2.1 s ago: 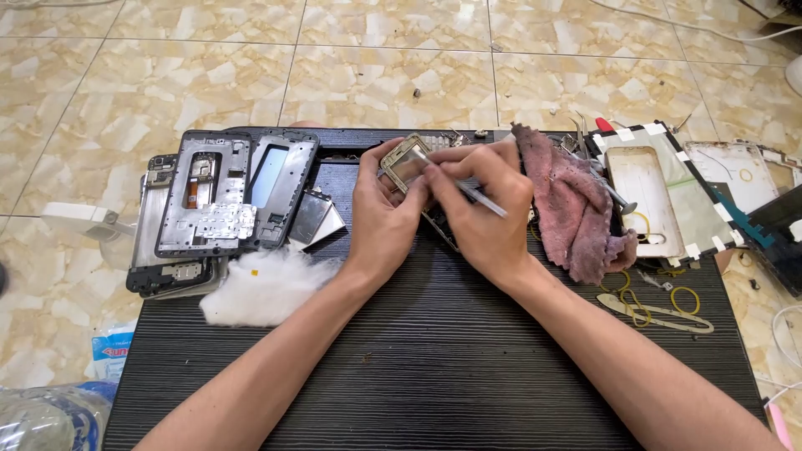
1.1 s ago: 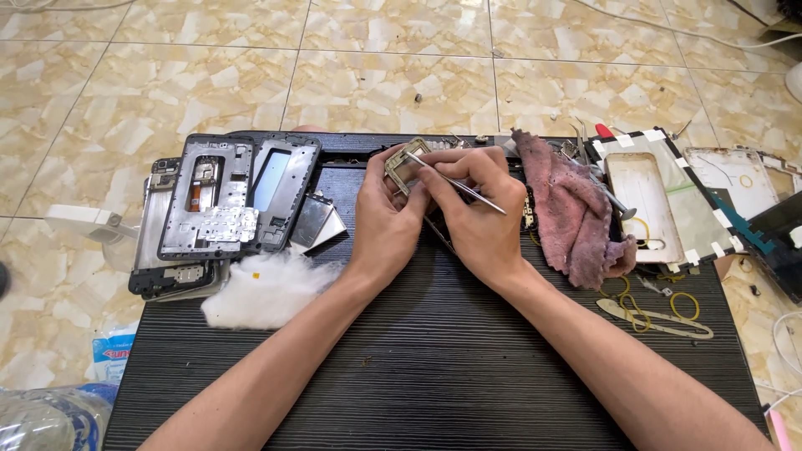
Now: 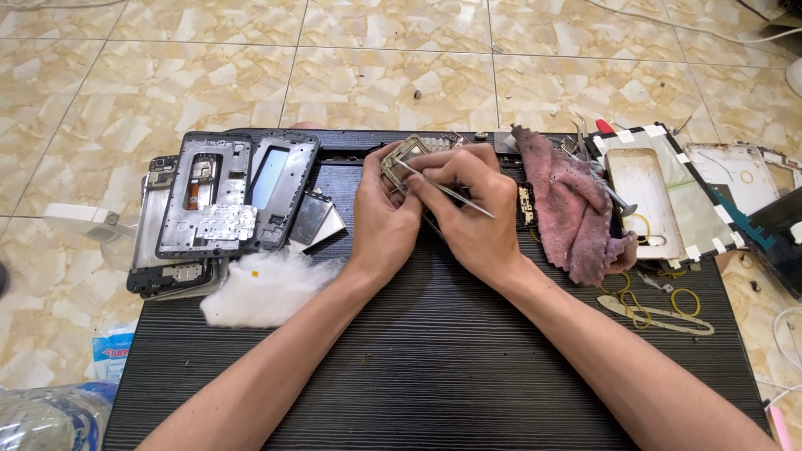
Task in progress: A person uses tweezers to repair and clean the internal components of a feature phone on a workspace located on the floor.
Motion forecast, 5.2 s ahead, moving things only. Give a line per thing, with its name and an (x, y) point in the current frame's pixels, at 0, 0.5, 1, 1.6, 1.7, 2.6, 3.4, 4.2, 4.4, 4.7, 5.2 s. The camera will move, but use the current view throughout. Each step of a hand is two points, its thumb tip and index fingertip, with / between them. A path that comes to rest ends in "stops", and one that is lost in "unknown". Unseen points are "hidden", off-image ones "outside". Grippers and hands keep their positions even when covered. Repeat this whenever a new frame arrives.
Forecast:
metal tweezers: (446, 189) (449, 187) (455, 180) (455, 181) (453, 179) (455, 181) (455, 183) (448, 191) (452, 188) (459, 182) (461, 182)
right hand: (406, 177)/(423, 185) (415, 172)/(428, 182) (417, 169)/(428, 180) (417, 169)/(430, 179) (415, 170)/(431, 181) (418, 170)/(429, 182) (418, 173)/(433, 184) (408, 179)/(424, 190) (416, 174)/(431, 187) stops

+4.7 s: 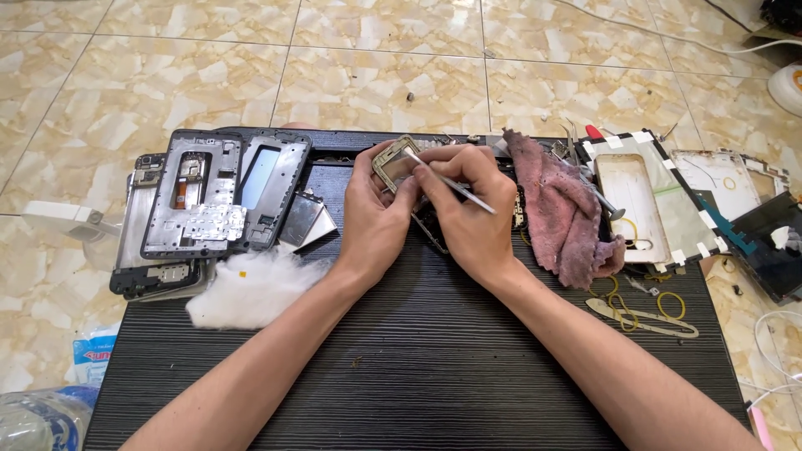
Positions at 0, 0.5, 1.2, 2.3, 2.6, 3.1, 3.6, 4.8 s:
metal tweezers: (451, 183) (453, 183) (437, 198) (445, 188) (446, 189) (465, 171) stops
feature phone front housing with clear window: (416, 193) (416, 193) (415, 193) (416, 195) (415, 196) (405, 206) (405, 213) (404, 215)
left hand: (414, 184)/(395, 142) (414, 183)/(395, 141) (413, 190)/(394, 143) (414, 189)/(396, 142) (415, 191)/(393, 138) (409, 174)/(389, 126) (425, 195)/(411, 135) (427, 200)/(420, 143)
right hand: (413, 170)/(429, 181) (412, 170)/(429, 185) (395, 182)/(408, 193) (405, 176)/(417, 184) (404, 179)/(416, 188) (416, 166)/(436, 171) (425, 172)/(440, 175) (423, 178)/(439, 178)

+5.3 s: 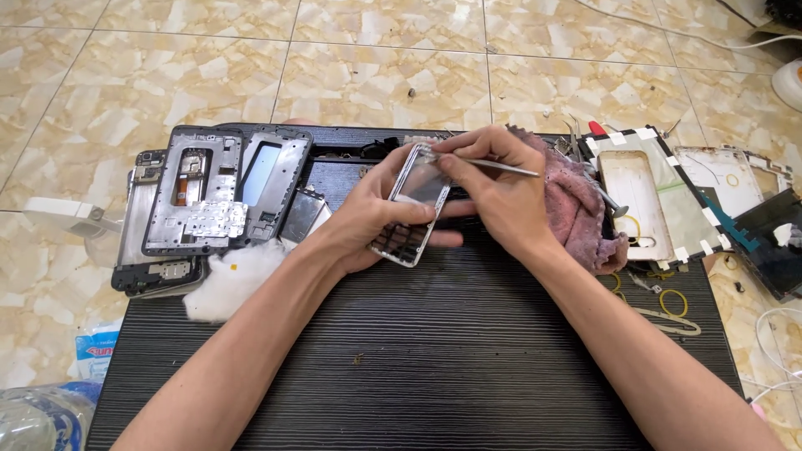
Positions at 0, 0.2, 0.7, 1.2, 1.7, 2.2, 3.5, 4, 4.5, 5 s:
metal tweezers: (482, 163) (482, 164) (467, 186) (462, 184) (458, 186) (461, 188) (468, 178) (466, 176) (470, 172) (467, 180)
left hand: (432, 211)/(431, 148) (428, 214)/(435, 139) (425, 210)/(423, 134) (424, 208)/(423, 133) (425, 205)/(420, 129) (428, 209)/(425, 131) stops
right hand: (436, 161)/(455, 166) (436, 160)/(457, 165) (416, 189)/(429, 191) (418, 188)/(432, 191) (413, 192)/(429, 193) (413, 198)/(432, 198) (422, 193)/(442, 192) (423, 183)/(444, 187) (424, 174)/(443, 179) (417, 183)/(437, 187)

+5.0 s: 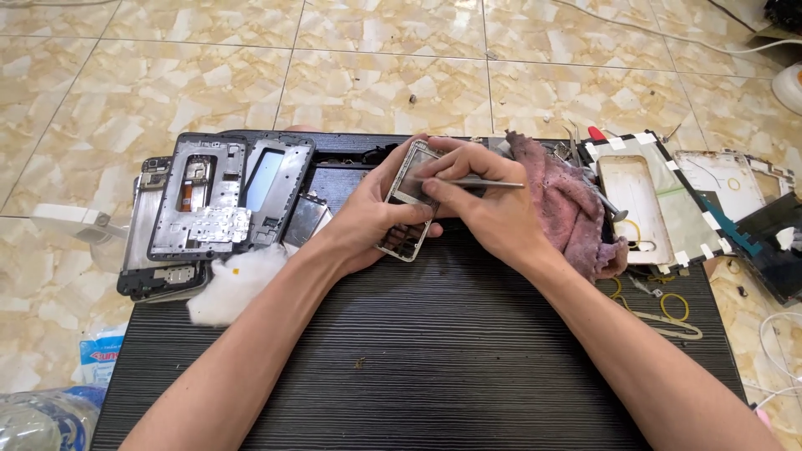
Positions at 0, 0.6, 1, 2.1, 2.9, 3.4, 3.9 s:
metal tweezers: (466, 183) (475, 174) (476, 171) (473, 180) (483, 172) stops
left hand: (428, 214)/(425, 137) (426, 220)/(437, 141) (427, 229)/(443, 145) (422, 222)/(434, 151) stops
right hand: (417, 186)/(437, 190) (429, 186)/(439, 170) (433, 188)/(445, 171) (425, 186)/(442, 178) (434, 172)/(452, 168) (431, 177)/(454, 172) (434, 171)/(454, 168)

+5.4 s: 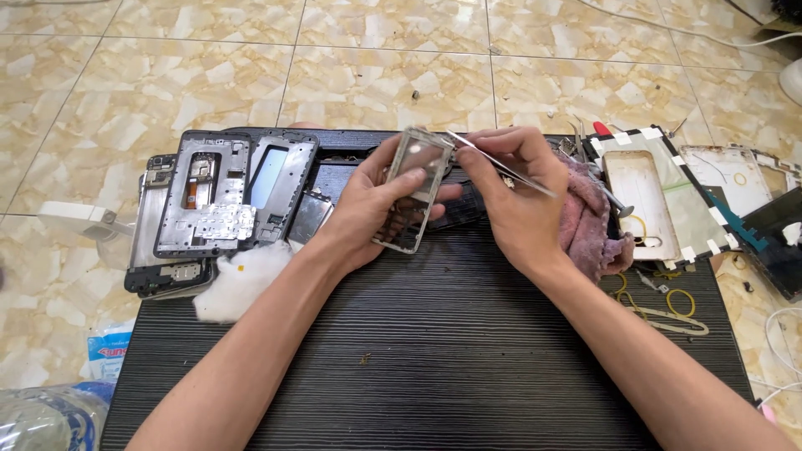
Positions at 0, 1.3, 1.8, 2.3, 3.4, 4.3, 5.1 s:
metal tweezers: (501, 165) (575, 156) (530, 178) (514, 191) (497, 201) (497, 191) (508, 190)
feature phone front housing with clear window: (412, 190) (394, 165) (413, 156) (442, 215) (435, 220) stops
black feature phone body: (471, 205) (424, 188) (415, 184) (367, 201) stops
left hand: (420, 173)/(419, 130) (402, 220)/(405, 196) (423, 165)/(443, 126) (449, 200)/(446, 147) (451, 213)/(451, 151) (445, 208)/(438, 151) (443, 205)/(434, 145)
right hand: (458, 151)/(479, 149) (568, 115)/(541, 129) (486, 156)/(488, 150) (472, 179)/(495, 177) (452, 200)/(471, 198) (458, 183)/(474, 187) (467, 181)/(482, 187)

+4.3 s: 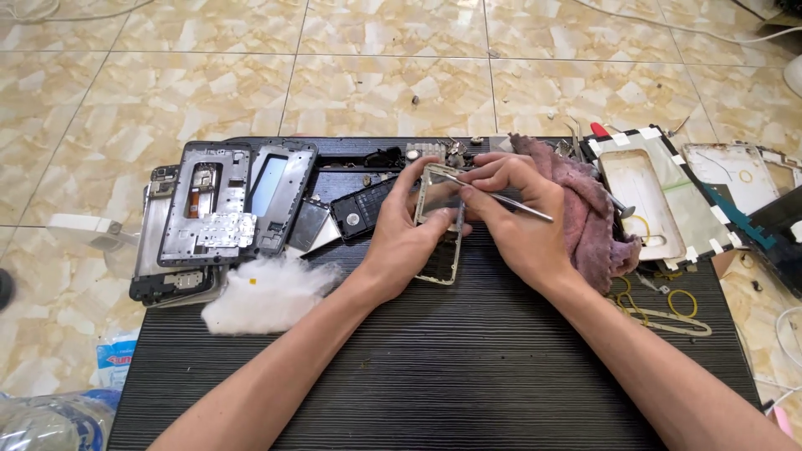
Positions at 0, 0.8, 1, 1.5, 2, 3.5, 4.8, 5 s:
left hand: (445, 215)/(437, 158) (443, 212)/(433, 152) (447, 218)/(441, 157) (447, 216)/(442, 160) (445, 216)/(440, 163) (450, 230)/(445, 157) stops
right hand: (458, 189)/(474, 193) (466, 187)/(482, 193) (458, 191)/(477, 194) (454, 200)/(471, 199) (449, 204)/(468, 203) (454, 201)/(470, 199) (456, 199)/(474, 199) (459, 195)/(477, 194)

